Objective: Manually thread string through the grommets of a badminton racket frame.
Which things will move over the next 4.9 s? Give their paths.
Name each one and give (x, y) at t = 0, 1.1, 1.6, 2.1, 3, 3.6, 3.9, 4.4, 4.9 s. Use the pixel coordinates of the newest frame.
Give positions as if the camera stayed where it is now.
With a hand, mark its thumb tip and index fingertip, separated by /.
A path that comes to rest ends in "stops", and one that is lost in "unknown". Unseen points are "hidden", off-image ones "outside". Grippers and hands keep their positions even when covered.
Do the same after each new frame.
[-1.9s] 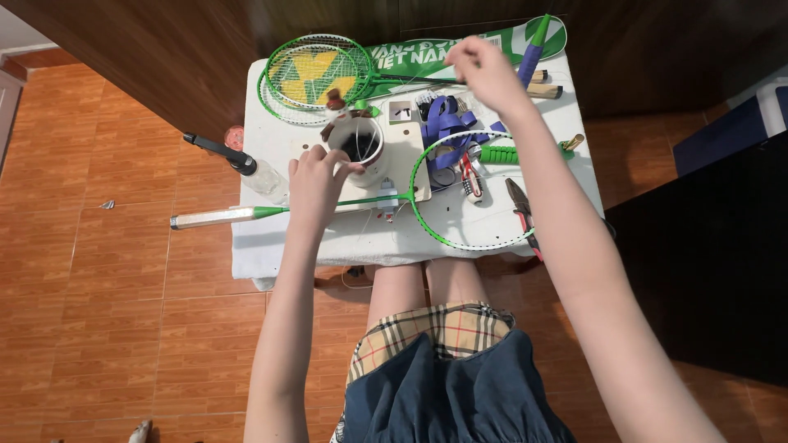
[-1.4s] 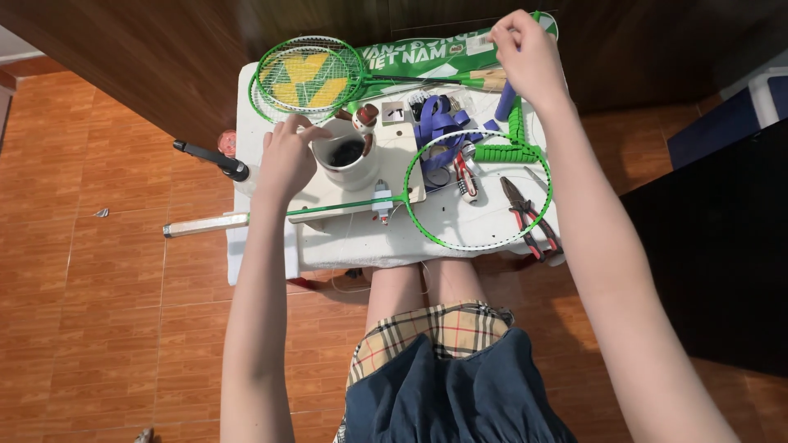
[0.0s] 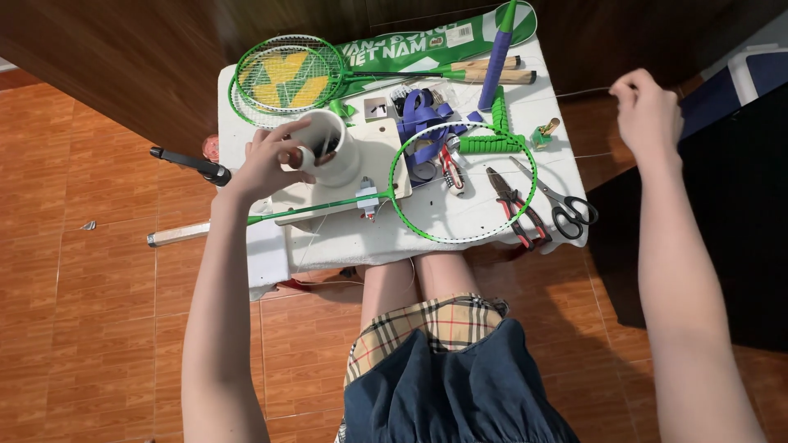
white cup holding tools: (325, 148) (306, 136) stops
clear spray bottle with black nozzle: (224, 178) (224, 178) (224, 178) (224, 178) (223, 129) (228, 105) stops
thin white racket string: (585, 92) (613, 217) (309, 296) (371, 240) (262, 190) (172, 193) (399, 264) (362, 226) (169, 352)
left hand: (310, 189)/(308, 163) (217, 263)/(184, 215) (144, 375)/(145, 353) (352, 225)/(344, 224) (199, 105)/(202, 121) (169, 133)/(175, 142) (360, 232)/(351, 236) (347, 230)/(358, 245) (115, 336)/(126, 352)
right hand: (619, 84)/(618, 92) (706, 216)/(697, 211) (629, 204)/(625, 198) (531, 207)/(536, 191) (560, 210)/(558, 199) (556, 211)/(553, 201) (522, 197)/(532, 180) (516, 201)/(534, 180) (515, 201)/(515, 179)

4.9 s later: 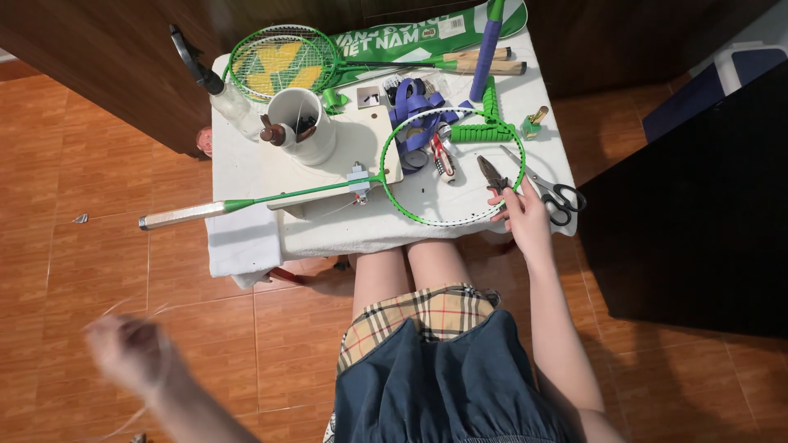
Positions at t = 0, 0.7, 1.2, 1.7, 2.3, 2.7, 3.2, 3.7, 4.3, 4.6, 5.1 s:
white cup holding tools: (302, 126) (302, 126) (302, 126) (302, 126) (302, 126) (302, 126) (302, 126) (302, 126) (307, 120) (302, 123) (260, 118)
thin white racket string: (160, 338) (282, 258) (359, 208) (370, 196) (356, 189) (329, 201) (324, 204) (327, 201) (349, 213) (346, 214) (343, 208)
left hand: (106, 321)/(117, 337) (70, 361)/(82, 345) (349, 212)/(351, 218) (353, 192)/(358, 199) (330, 188)/(336, 203) (285, 213)/(295, 229) (288, 236)/(301, 246) (265, 222)/(278, 231) (330, 125)/(300, 119) (311, 123)/(300, 118) (261, 113)/(248, 122)
right hand: (506, 190)/(506, 170) (506, 188)/(504, 170) (502, 184)/(522, 155) (407, 165)/(408, 165) (384, 183)/(383, 169) (378, 185)/(380, 181) (376, 186)/(382, 175) (390, 155)/(397, 142) (374, 136)/(373, 137) (379, 118)/(381, 120) (436, 64)/(445, 61)

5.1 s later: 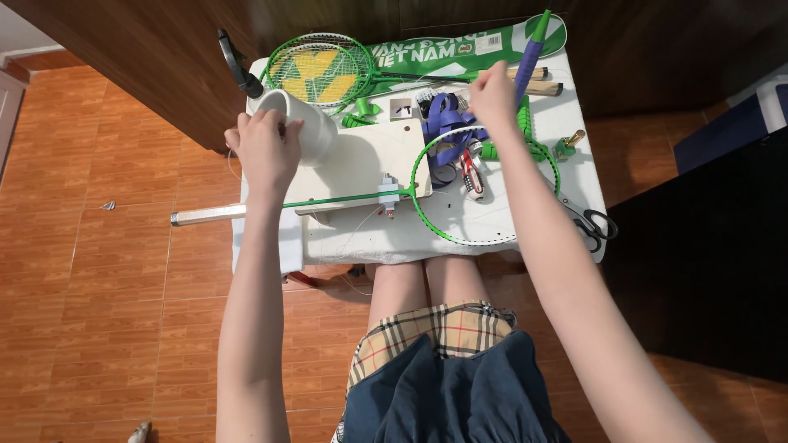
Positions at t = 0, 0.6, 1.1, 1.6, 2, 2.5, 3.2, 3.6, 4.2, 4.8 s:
white cup holding tools: (299, 127) (335, 129) (339, 131) stops
thin white racket string: (367, 219) (545, 84) (554, 67) (368, 215) (364, 216) (353, 210) (175, 279) (148, 363) (181, 327) (379, 195)
left hand: (301, 122)/(286, 130) (343, 128)/(330, 128) (351, 142)/(340, 142) (182, 283)/(135, 272) (248, 287)/(235, 271) (306, 230)/(316, 233) (89, 329)/(108, 336) (43, 405)/(99, 410) (34, 376)/(67, 372) (352, 222)/(351, 199)
right hand: (475, 83)/(485, 81) (619, 54)/(625, 43) (624, 59)/(623, 49) (568, 122)/(570, 111) (558, 192)/(569, 174) (540, 198)/(557, 173) (532, 193)/(555, 167) (318, 318)/(298, 263) (380, 209)/(383, 210) (406, 195)/(408, 191)

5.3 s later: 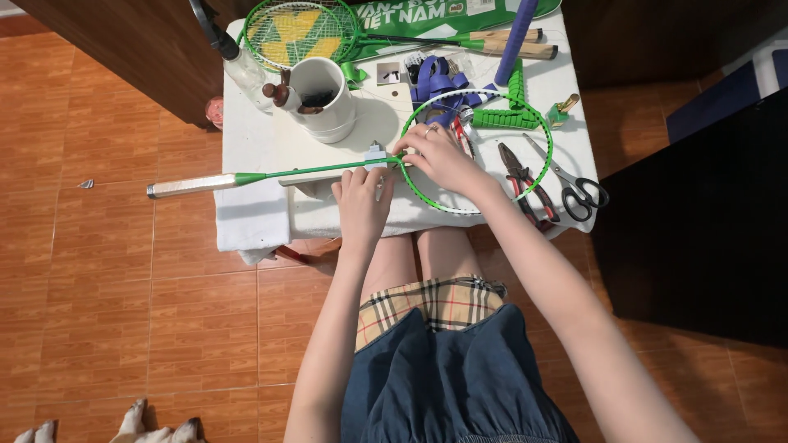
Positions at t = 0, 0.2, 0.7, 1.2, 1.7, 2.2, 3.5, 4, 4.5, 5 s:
thin white racket string: (394, 166) (398, 168) (397, 167) (398, 169) (399, 168) (400, 166) (403, 167) (390, 179) (373, 197) (378, 190)
left hand: (391, 179)/(386, 175) (394, 173)/(389, 171) (391, 171)/(388, 166) (389, 172)/(386, 168) (387, 173)/(386, 168) (388, 173)/(387, 168) (393, 175)/(394, 170) (378, 182)/(379, 181) (338, 216)/(337, 212) (152, 345)/(177, 327)
right hand: (405, 161)/(399, 152) (410, 157)/(410, 152) (408, 162)/(412, 156) (413, 159)/(415, 158) (417, 160)/(417, 159) (417, 156)/(419, 156) (409, 168)/(411, 158) (400, 175)/(402, 169) (399, 176)/(401, 170) (422, 166)/(421, 151)

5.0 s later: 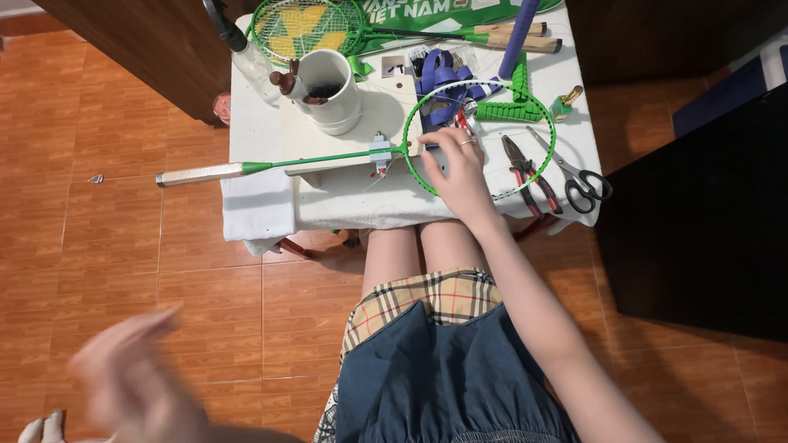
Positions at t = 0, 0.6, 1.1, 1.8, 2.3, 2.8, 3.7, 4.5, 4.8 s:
thin white racket string: (382, 180) (411, 154) (412, 153) (412, 152) (411, 151) (454, 141) (549, 148) stops
left hand: (162, 321)/(186, 305) (387, 177)/(391, 167) (395, 174)/(397, 163) (392, 175)/(395, 167) (399, 167)/(398, 162) (406, 160)/(396, 151) (530, 137)/(529, 133) stops
right hand: (424, 157)/(424, 142) (444, 151)/(439, 141) (444, 149)/(438, 142) (443, 149)/(438, 142) (421, 153)/(422, 149) (492, 142)/(493, 139) (568, 146)/(570, 137) (571, 152)/(566, 146) (565, 150)/(560, 145)

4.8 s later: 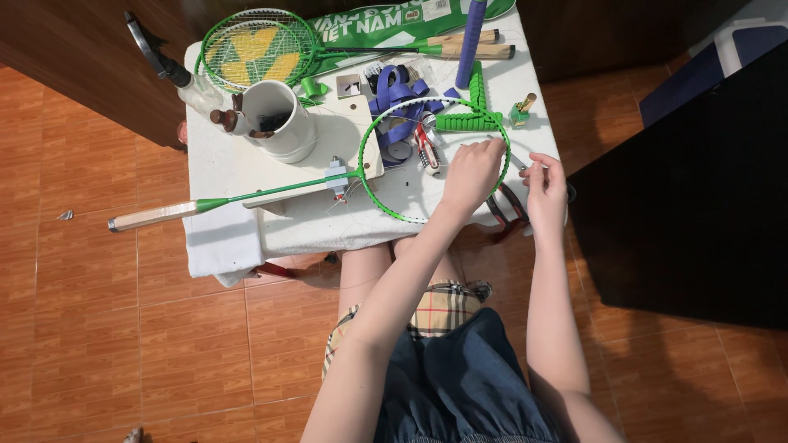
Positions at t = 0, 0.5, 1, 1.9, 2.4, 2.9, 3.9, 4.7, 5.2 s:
thin white racket string: (515, 162) (516, 161) (637, 216) (578, 213) (589, 247) (520, 175) hidden (538, 258) (548, 260)
left hand: (501, 153)/(499, 150) (496, 169)/(498, 143) (423, 236)/(420, 216) (420, 232)/(418, 224) (419, 235)/(419, 227) (419, 235)/(418, 228) (421, 237)/(420, 230) (345, 206)/(344, 207) (339, 198)/(343, 199)
right hand: (535, 162)/(530, 157) (540, 155)/(537, 152) outside/(783, 250) (609, 241)/(602, 240) (676, 291)/(699, 303) (526, 163)/(523, 159) unknown

